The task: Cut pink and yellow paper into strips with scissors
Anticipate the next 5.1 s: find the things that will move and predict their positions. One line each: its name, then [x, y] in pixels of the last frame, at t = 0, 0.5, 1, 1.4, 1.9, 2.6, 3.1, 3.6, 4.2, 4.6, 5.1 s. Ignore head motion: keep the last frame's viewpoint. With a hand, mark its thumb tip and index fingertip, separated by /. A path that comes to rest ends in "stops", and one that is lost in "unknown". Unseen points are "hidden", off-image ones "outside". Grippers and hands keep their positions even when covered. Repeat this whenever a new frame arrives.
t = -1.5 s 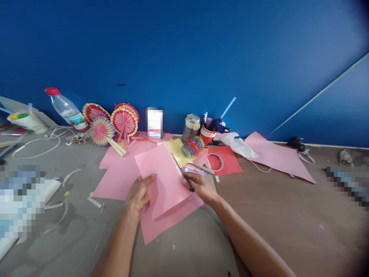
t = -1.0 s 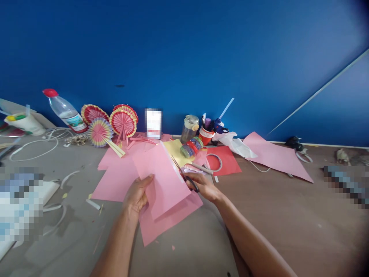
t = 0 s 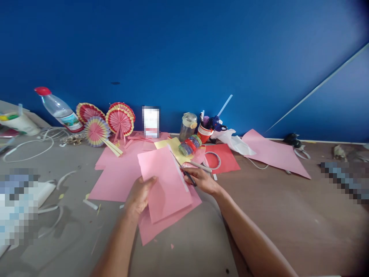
pink paper sheet with taped edge: [165, 183] [167, 183] [168, 183] [167, 184] [166, 184] [159, 178] [151, 174] [154, 176] [153, 177] [143, 167] [144, 167]
black-handled scissors: [182, 170] [184, 168] [183, 167] [183, 167] [182, 169] [184, 170] [182, 178] [182, 180] [181, 178] [186, 170] [193, 169]
white tape backing strip: [180, 173] [182, 172] [184, 173] [184, 173] [182, 174] [174, 166] [165, 160] [168, 161] [167, 161] [153, 151] [151, 149]
left hand: [161, 177]/[158, 175] [164, 176]/[162, 173] [164, 176]/[161, 169] [164, 176]/[161, 169] [161, 177]/[159, 173] [152, 174]/[151, 169] [145, 172]/[142, 166] [148, 173]/[145, 167] [147, 173]/[146, 167] [136, 169]/[136, 164] [140, 169]/[141, 163]
right hand: [182, 176]/[180, 179] [182, 172]/[187, 178] [182, 170]/[189, 177] [181, 170]/[189, 177] [180, 172]/[186, 178] [186, 174]/[182, 179] [184, 187]/[185, 188] [184, 188]/[190, 189] [182, 186]/[180, 186] [190, 179]/[189, 166] [203, 176]/[196, 167]

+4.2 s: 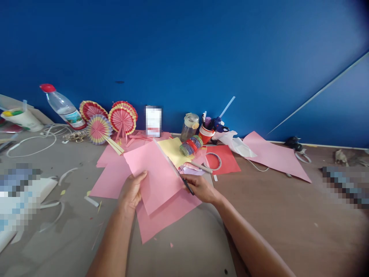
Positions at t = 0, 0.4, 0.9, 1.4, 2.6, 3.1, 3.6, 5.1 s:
pink paper sheet with taped edge: [154, 175] [144, 165] [145, 166] [147, 164] [143, 166] [163, 172] [176, 181] [180, 209]
black-handled scissors: [182, 178] [187, 170] [192, 169] [196, 172] [200, 168] stops
white tape backing strip: [168, 161] [154, 150] [153, 148] [154, 147] hidden [174, 154] [181, 152] [166, 174]
left hand: [148, 172]/[147, 166] [138, 168]/[137, 162] [141, 167]/[142, 161] [145, 169]/[145, 162] [149, 169]/[152, 166] [156, 171]/[155, 180] [153, 170]/[156, 166] [153, 169]/[151, 173]
right hand: [183, 185]/[180, 186] [191, 179]/[189, 166] [204, 177]/[197, 168] [199, 171]/[201, 170] [208, 166]/[203, 166] [195, 158]/[197, 146] unknown

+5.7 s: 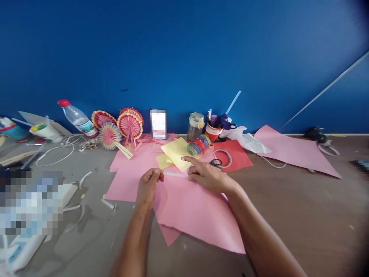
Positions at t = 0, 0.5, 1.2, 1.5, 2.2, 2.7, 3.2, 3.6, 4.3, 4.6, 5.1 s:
pink paper sheet with taped edge: [197, 209] [200, 210] [180, 196] [181, 196] [189, 199] stops
white tape backing strip: [178, 175] [180, 176] [171, 172] [171, 172] [188, 177] stops
left hand: [159, 169]/[160, 173] [169, 177]/[168, 178] [165, 174]/[165, 175] [165, 174]/[165, 175] [169, 176]/[168, 179] stops
right hand: [192, 177]/[182, 158] [193, 176]/[184, 155] [177, 175]/[177, 180] [178, 178]/[175, 167] [220, 162]/[215, 161] [209, 168]/[206, 168] [212, 162]/[210, 164] [209, 167]/[203, 168] [205, 166]/[203, 165] [203, 164]/[202, 165] [204, 160]/[202, 158]

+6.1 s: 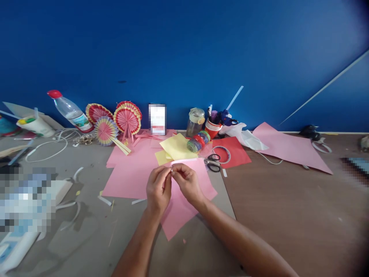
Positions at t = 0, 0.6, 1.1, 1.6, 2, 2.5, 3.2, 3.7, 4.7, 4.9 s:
pink paper sheet with taped edge: [187, 185] [189, 185] [191, 186] [192, 188] [194, 188] [195, 185] [194, 189] [193, 193] stops

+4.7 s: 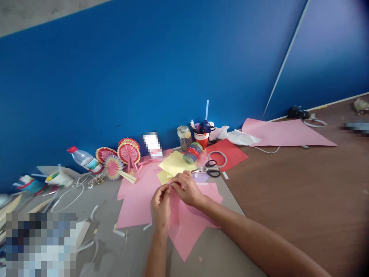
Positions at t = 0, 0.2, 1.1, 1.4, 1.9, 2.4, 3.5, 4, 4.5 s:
pink paper sheet with taped edge: [195, 206] [195, 204] [197, 201] [197, 202] [195, 205] [185, 199] [186, 201] stops
white tape backing strip: hidden hidden hidden hidden hidden [181, 171] [224, 143] [211, 176] [190, 230]
left hand: [170, 187]/[170, 186] [170, 188]/[170, 186] [171, 188]/[170, 186] [171, 189]/[172, 187] [171, 189]/[170, 186] [162, 189]/[159, 187] [160, 191]/[158, 189] [163, 189]/[161, 187] [165, 188]/[164, 187]
right hand: [174, 182]/[172, 187] [174, 181]/[173, 186] [173, 184]/[172, 187] [173, 184]/[174, 187] [177, 182]/[176, 185] [190, 166]/[188, 167] [234, 140]/[232, 139] [186, 168]/[182, 165] [172, 182]/[169, 186]

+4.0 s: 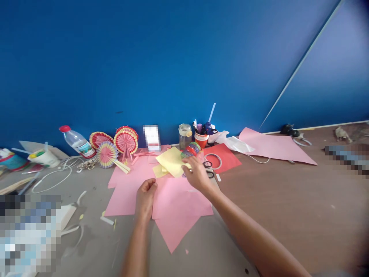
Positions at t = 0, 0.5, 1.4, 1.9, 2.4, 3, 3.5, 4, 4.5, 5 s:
pink paper sheet with taped edge: [181, 197] [181, 198] [183, 198] [182, 199] [182, 200] [185, 203] [185, 204] [185, 204] [183, 196] [184, 197]
white tape backing strip: [214, 176] [191, 223] stops
left hand: [158, 183]/[156, 181] [161, 182]/[160, 180] [158, 181]/[159, 180] [158, 180]/[157, 180] [159, 180]/[160, 180] [157, 180]/[159, 177] [157, 179]/[156, 178] [160, 181]/[160, 183] [148, 178]/[151, 178] [161, 181]/[161, 180]
right hand: [185, 166]/[181, 162] [168, 177]/[165, 180] [168, 178]/[166, 183] [167, 178]/[165, 183] [167, 178]/[165, 183] [167, 177]/[164, 181] [167, 177]/[165, 182] [166, 177]/[164, 182] [168, 176]/[165, 181] [167, 178]/[166, 183]

